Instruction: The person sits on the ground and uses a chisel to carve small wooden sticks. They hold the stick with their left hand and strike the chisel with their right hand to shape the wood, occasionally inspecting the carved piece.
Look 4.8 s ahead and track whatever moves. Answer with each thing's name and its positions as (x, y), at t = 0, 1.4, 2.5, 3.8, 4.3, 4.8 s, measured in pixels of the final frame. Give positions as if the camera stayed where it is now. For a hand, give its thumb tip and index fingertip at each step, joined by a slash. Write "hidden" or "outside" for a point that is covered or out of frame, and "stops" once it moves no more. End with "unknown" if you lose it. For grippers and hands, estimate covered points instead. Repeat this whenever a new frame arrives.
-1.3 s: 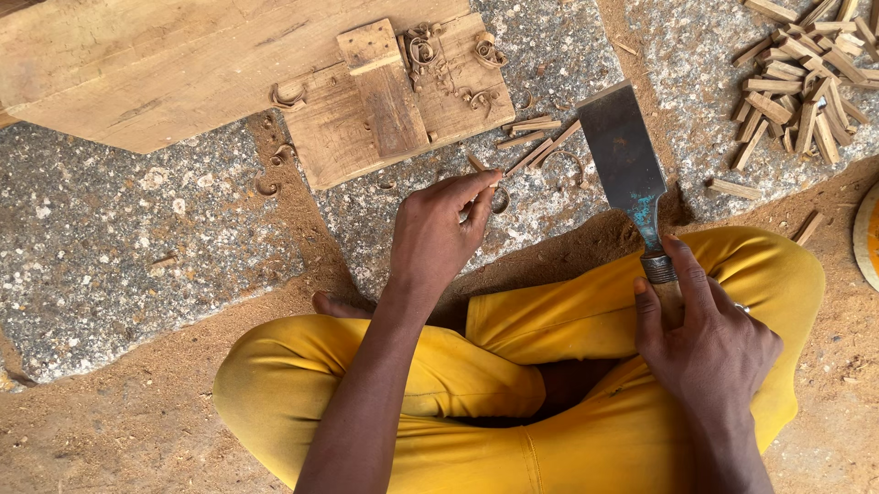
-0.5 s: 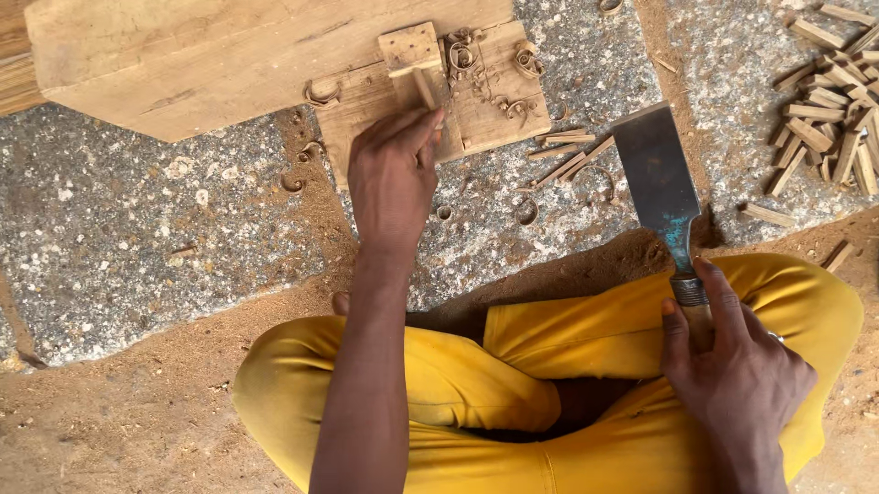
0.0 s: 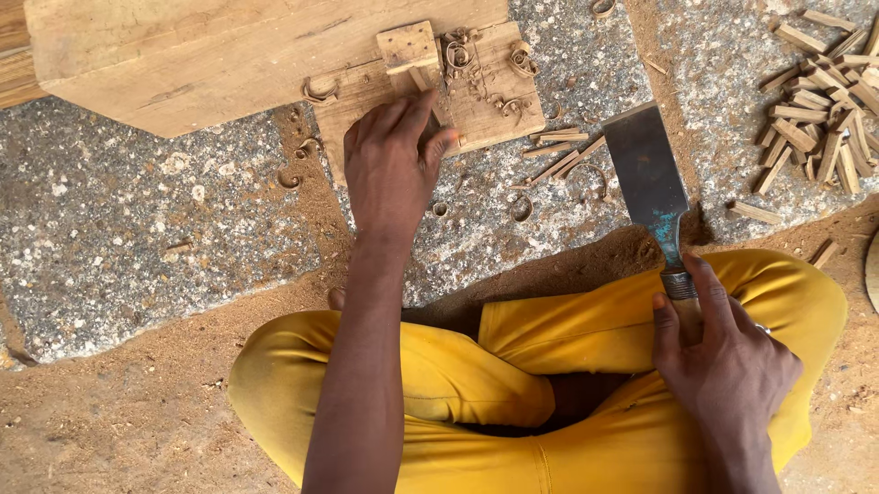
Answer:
wide-blade chisel with wooden handle: (663, 225) (527, 243) (480, 226) (476, 210) (451, 163) (443, 176)
left hand: (453, 134)/(429, 96) (423, 133)/(432, 106) (428, 143)/(439, 102) (476, 187)/(475, 156) (462, 141)/(466, 119) (428, 158)/(388, 82)
right hand: (664, 298)/(692, 253) (532, 329)/(556, 274) (489, 311)/(496, 254) (485, 298)/(494, 240) (454, 219)/(456, 183) (448, 249)/(455, 188)

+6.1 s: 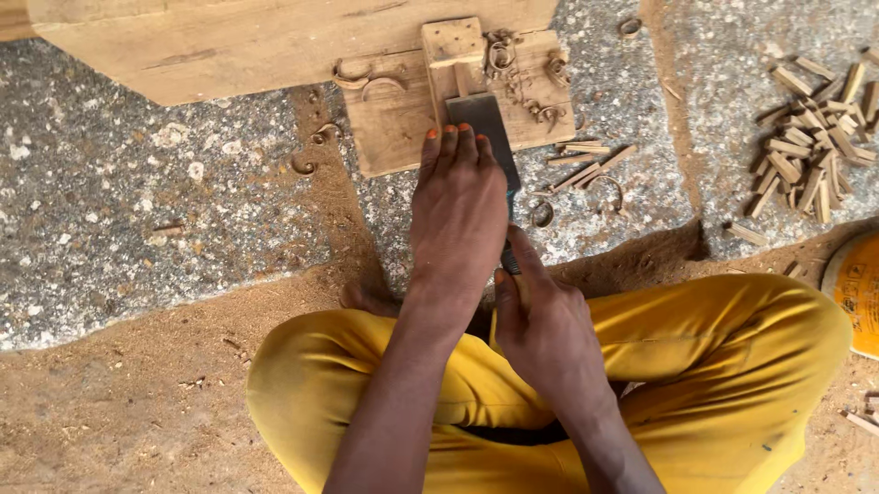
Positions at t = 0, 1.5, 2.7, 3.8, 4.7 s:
wide-blade chisel with wooden handle: (500, 200) (508, 206) (557, 194) (553, 216) (516, 225)
left hand: (485, 180)/(476, 137) (481, 181)/(485, 137) (454, 126)/(469, 79) (449, 134)/(477, 70) (461, 153)/(465, 68)
right hand: (502, 280)/(515, 225) (513, 284)/(520, 228) (548, 267)/(555, 226) (554, 292)/(564, 250) (525, 307)/(531, 262)

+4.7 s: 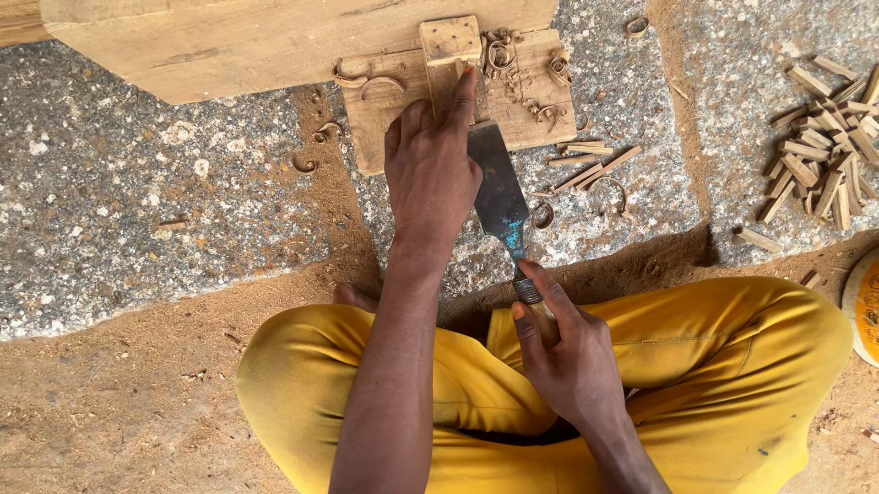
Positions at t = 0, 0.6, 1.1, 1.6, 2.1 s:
wide-blade chisel with wooden handle: (510, 228) (511, 227) (509, 221) (493, 213) (478, 170)
left hand: (462, 155)/(464, 71) (461, 154)/(467, 72) (453, 147)/(463, 69) (493, 187)/(488, 148) (471, 155)/(474, 99)
right hand: (515, 310)/(525, 265) (516, 310)/(525, 263) (517, 301)/(519, 250) (504, 296)/(509, 251) (484, 238)/(483, 197)

